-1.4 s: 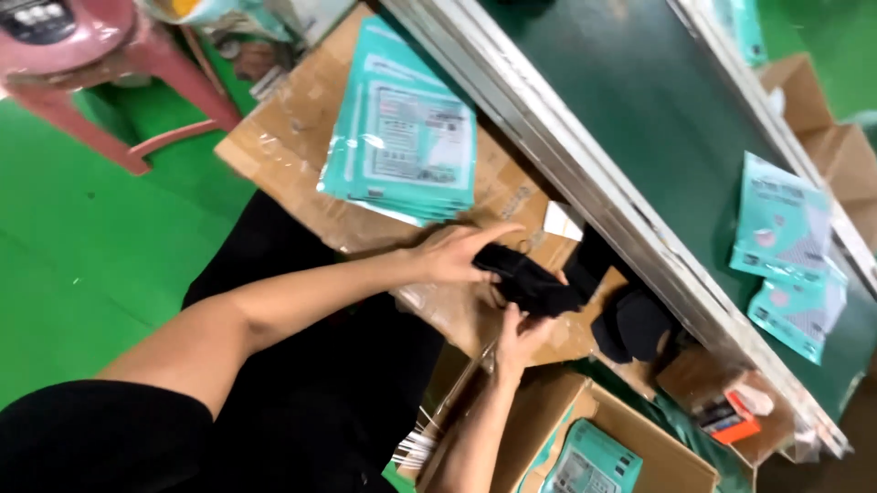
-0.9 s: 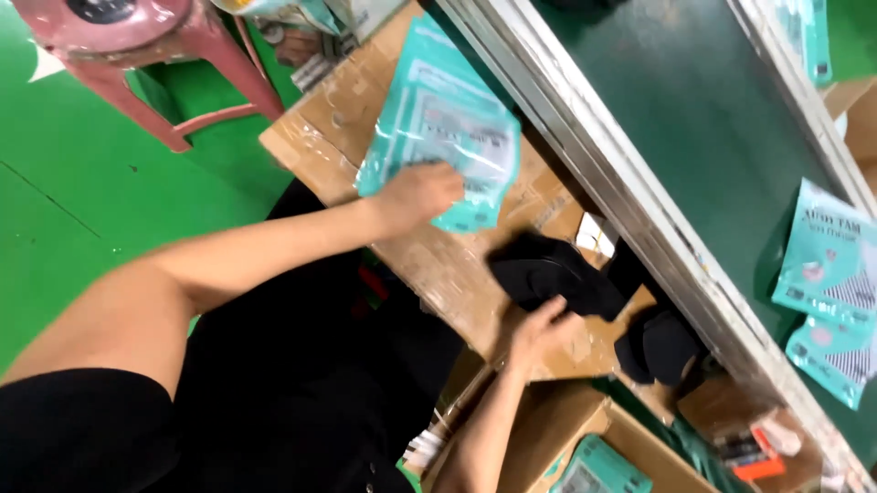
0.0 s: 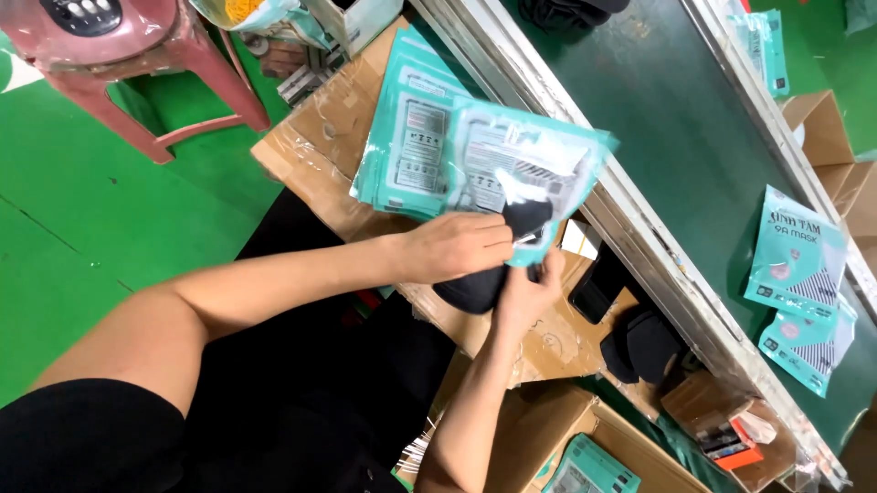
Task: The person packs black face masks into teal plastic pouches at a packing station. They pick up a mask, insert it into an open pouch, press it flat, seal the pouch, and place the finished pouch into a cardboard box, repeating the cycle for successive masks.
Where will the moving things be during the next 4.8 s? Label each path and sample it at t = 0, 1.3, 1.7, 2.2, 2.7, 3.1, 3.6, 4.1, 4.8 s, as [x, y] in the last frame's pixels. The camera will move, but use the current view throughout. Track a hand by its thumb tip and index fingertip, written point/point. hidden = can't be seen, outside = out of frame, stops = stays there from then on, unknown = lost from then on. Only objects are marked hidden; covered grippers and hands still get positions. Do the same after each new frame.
stack of black face masks: [491, 263] [522, 279] [536, 283] [544, 321] [533, 317] hidden hidden hidden hidden
teal plastic pouch: [521, 178] [542, 281] [571, 286] [578, 324] [565, 323] [807, 298] stops
stack of black face masks: hidden hidden [718, 126] [718, 126] [718, 126] [678, 127] [738, 253] [576, 308] [546, 292]
left hand: [494, 262]/[492, 254] [574, 271]/[572, 264] [549, 242]/[549, 243] [556, 289]/[556, 273] [571, 286]/[566, 275] [635, 76]/[670, 61] [670, 216]/[715, 217] [510, 310]/[561, 248] [511, 302]/[542, 230]
right hand: [517, 247]/[529, 243] [575, 321]/[570, 296] [579, 311]/[605, 302] [632, 337]/[627, 337] [595, 322]/[606, 318] [716, 338]/[766, 335] [661, 331]/[737, 335] [522, 308]/[625, 288] [536, 306]/[552, 297]

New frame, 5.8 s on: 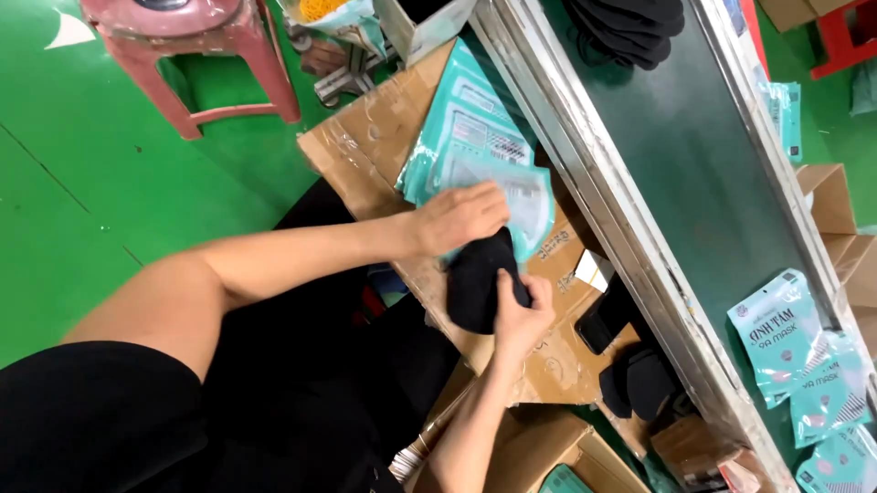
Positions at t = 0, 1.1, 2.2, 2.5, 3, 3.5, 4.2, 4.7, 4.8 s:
stack of black face masks: [482, 281] [548, 252] [563, 342] hidden hidden hidden hidden hidden hidden
teal plastic pouch: [496, 203] [546, 247] [552, 333] [821, 334] [797, 301] stops
stack of black face masks: [623, 27] [623, 27] [623, 27] [712, 176] [646, 367] [543, 314] [464, 242] [478, 282] [498, 279]
teal plastic pouch: hidden [536, 192] [536, 192] [536, 192] [536, 192] [536, 192] [459, 153] [507, 205] [541, 203]
left hand: [498, 230]/[503, 222] [532, 334]/[550, 319] [581, 308]/[577, 297] [655, 189]/[748, 149] [586, 354]/[656, 325] [504, 315]/[548, 254] [451, 222]/[467, 208] [499, 244]/[510, 231] [507, 269]/[513, 259]
right hand: [503, 272]/[508, 275] [550, 300]/[559, 297] [594, 336]/[601, 327] [808, 359]/[851, 373] [584, 340]/[624, 326] [509, 326]/[545, 311] [498, 238]/[502, 219] [503, 275]/[511, 282] [519, 274]/[532, 282]

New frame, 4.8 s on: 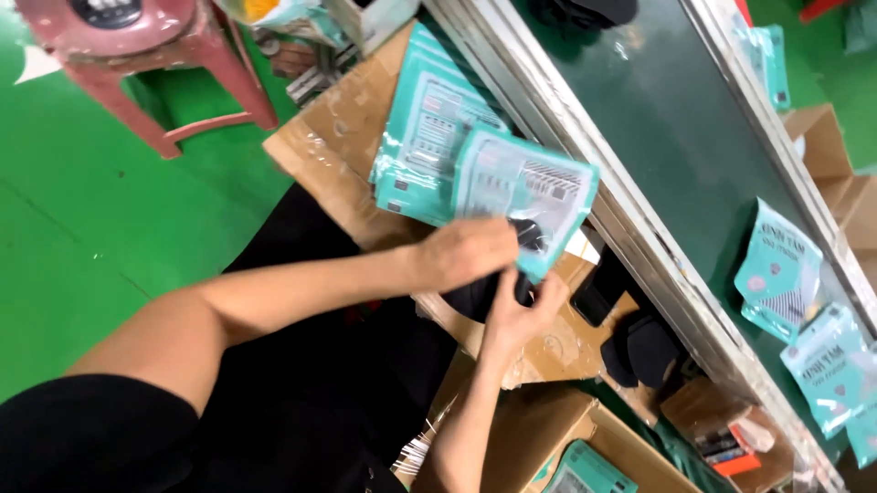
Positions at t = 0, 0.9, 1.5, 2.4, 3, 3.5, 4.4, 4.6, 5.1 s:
stack of black face masks: [491, 274] [527, 239] [535, 316] hidden hidden hidden hidden hidden hidden
teal plastic pouch: [525, 196] [536, 235] [545, 311] [778, 308] stops
stack of black face masks: hidden hidden [679, 95] [663, 119] [533, 304] [534, 302] [485, 276] [523, 287] [561, 245]
teal plastic pouch: [438, 144] [438, 144] [438, 144] [438, 144] [438, 144] [438, 144] [510, 205] [566, 216] [532, 236]
left hand: [499, 263]/[504, 253] [530, 324]/[540, 313] [547, 257]/[533, 245] [647, 128]/[678, 114] [493, 323]/[549, 248] [500, 315]/[532, 262] [496, 251]/[497, 245] [510, 260]/[511, 224] [514, 303]/[519, 280]
right hand: [513, 268]/[526, 274] [548, 288]/[562, 275] [613, 328]/[609, 334] [684, 304]/[729, 294] [496, 321]/[577, 287] [526, 311]/[549, 300] [504, 264]/[515, 272] [549, 286]/[551, 291] [527, 294]/[521, 287]

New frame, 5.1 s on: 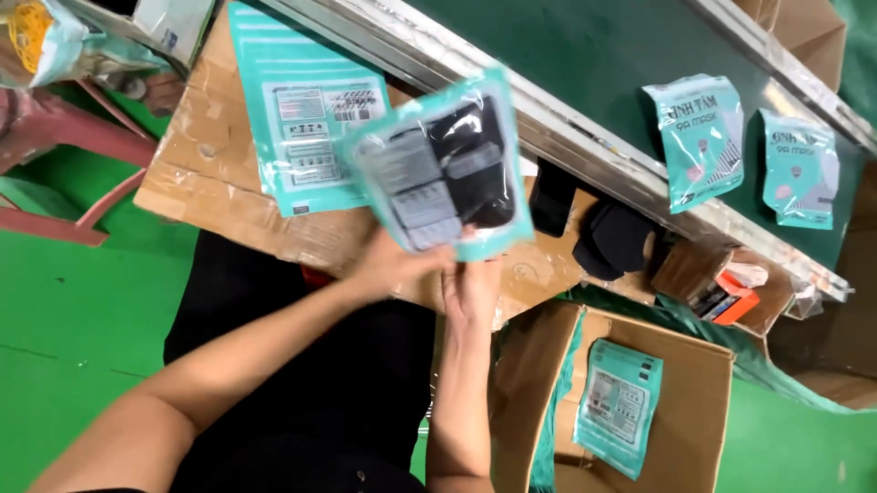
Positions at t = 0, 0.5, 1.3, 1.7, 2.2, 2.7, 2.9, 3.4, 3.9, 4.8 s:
stack of black face masks: [459, 171] [440, 227] [422, 282] hidden hidden hidden hidden hidden hidden hidden
teal plastic pouch: [441, 171] [486, 229] [442, 271] [712, 117] [699, 116] stops
stack of black face masks: hidden hidden outside outside [533, 254] [441, 236] [458, 265] [443, 252] [466, 221] [423, 243]
teal plastic pouch: [326, 137] [326, 137] [326, 137] [326, 137] [326, 137] [326, 137] [326, 137] [326, 137] [309, 142] [322, 154]
left hand: [446, 246]/[446, 221] [475, 230]/[480, 213] [455, 247]/[451, 232] [487, 6]/outside [499, 251]/[554, 221] [428, 274]/[441, 178] [437, 279]/[455, 190] [437, 282]/[448, 188] [331, 208]/[339, 200] [381, 175]/[375, 170]
right hand: [462, 232]/[455, 226] [516, 241]/[528, 226] [508, 258]/[505, 247] [663, 165]/[714, 160] [522, 244]/[552, 207] [431, 255]/[497, 206] [453, 276]/[537, 227] [432, 254]/[483, 219] [486, 247]/[501, 240] [459, 242]/[476, 232]

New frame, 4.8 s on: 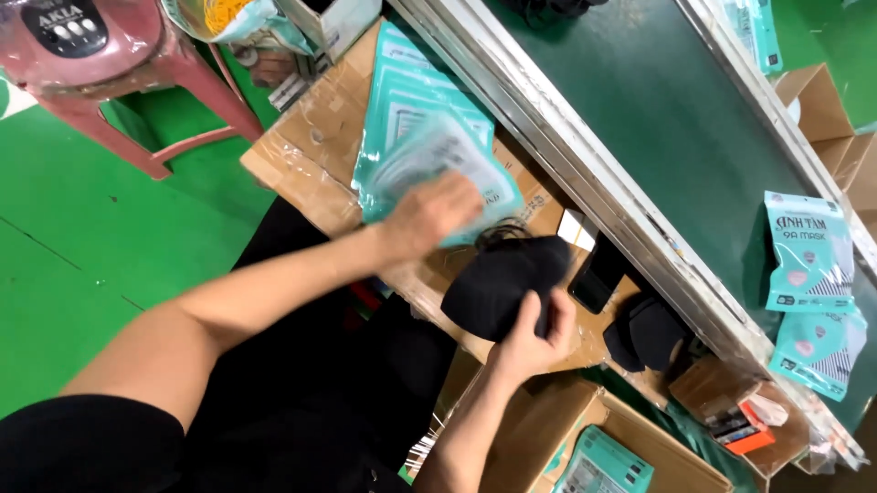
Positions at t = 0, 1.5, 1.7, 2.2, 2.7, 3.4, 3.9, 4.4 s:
stack of black face masks: [504, 285] [532, 228] [454, 226] [517, 323] [528, 318] hidden hidden hidden
teal plastic pouch: [441, 181] [529, 230] [500, 263] [519, 319] [539, 311] [794, 256] stops
stack of black face masks: hidden hidden hidden [681, 105] [681, 105] [654, 344] [522, 287] [526, 279]
left hand: [476, 211]/[473, 206] [484, 349]/[487, 342] [537, 300]/[555, 274] [516, 264]/[500, 259] [550, 285]/[548, 268] [590, 308]/[618, 312] [481, 313]/[528, 234] [427, 232]/[440, 221]
right hand: [522, 291]/[540, 287] [533, 284]/[551, 272] [521, 299]/[547, 287] [598, 325]/[597, 328] [575, 307]/[589, 301] [611, 326]/[694, 287] [485, 285]/[519, 257] [538, 310]/[545, 300]

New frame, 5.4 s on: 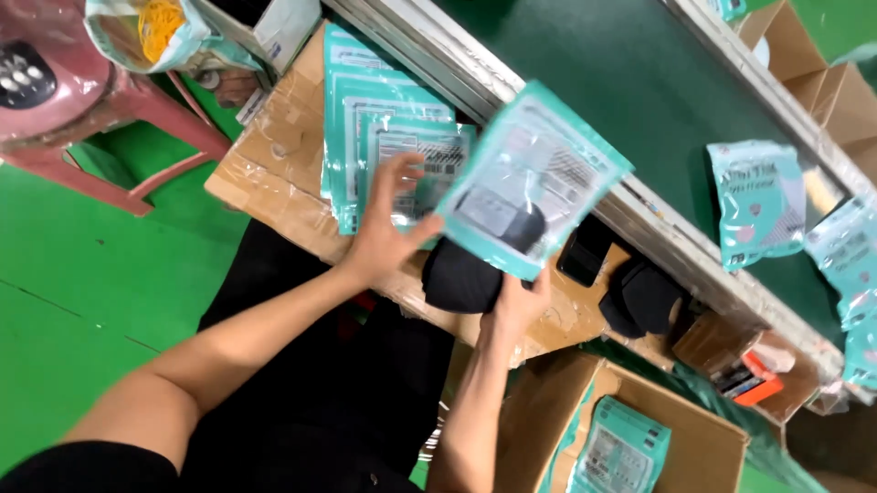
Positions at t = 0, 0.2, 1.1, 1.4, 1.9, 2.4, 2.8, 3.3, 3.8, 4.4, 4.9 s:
stack of black face masks: [477, 263] [498, 231] [520, 273] [502, 291] [492, 294] hidden hidden hidden hidden hidden hidden
teal plastic pouch: [532, 181] [505, 174] [524, 267] [502, 288] [494, 296] [691, 261] [765, 212] stops
stack of black face masks: hidden hidden hidden hidden hidden [589, 52] [602, 146] [504, 249] [510, 271] [450, 254] [497, 263]
teal plastic pouch: [411, 171] [411, 171] [411, 171] [411, 171] [411, 171] [411, 171] [411, 171] [411, 171] [411, 171] [448, 169] [583, 201]
left hand: [449, 231]/[437, 190] [470, 234]/[468, 215] [516, 238]/[512, 221] [499, 233]/[489, 225] [509, 255]/[506, 246] [588, 188]/[608, 108] [596, 154]/[609, 154] [466, 286]/[506, 194] [476, 276]/[502, 219] [437, 233]/[446, 222] [485, 266]/[491, 253]
right hand: [500, 251]/[517, 238] [514, 237]/[536, 230] [573, 287]/[607, 282] [593, 292]/[590, 299] [558, 283]/[560, 286] [698, 276]/[715, 290] [613, 256]/[688, 238] [489, 277]/[557, 241] [512, 284]/[516, 273] [470, 252]/[482, 245] [504, 261]/[520, 258]

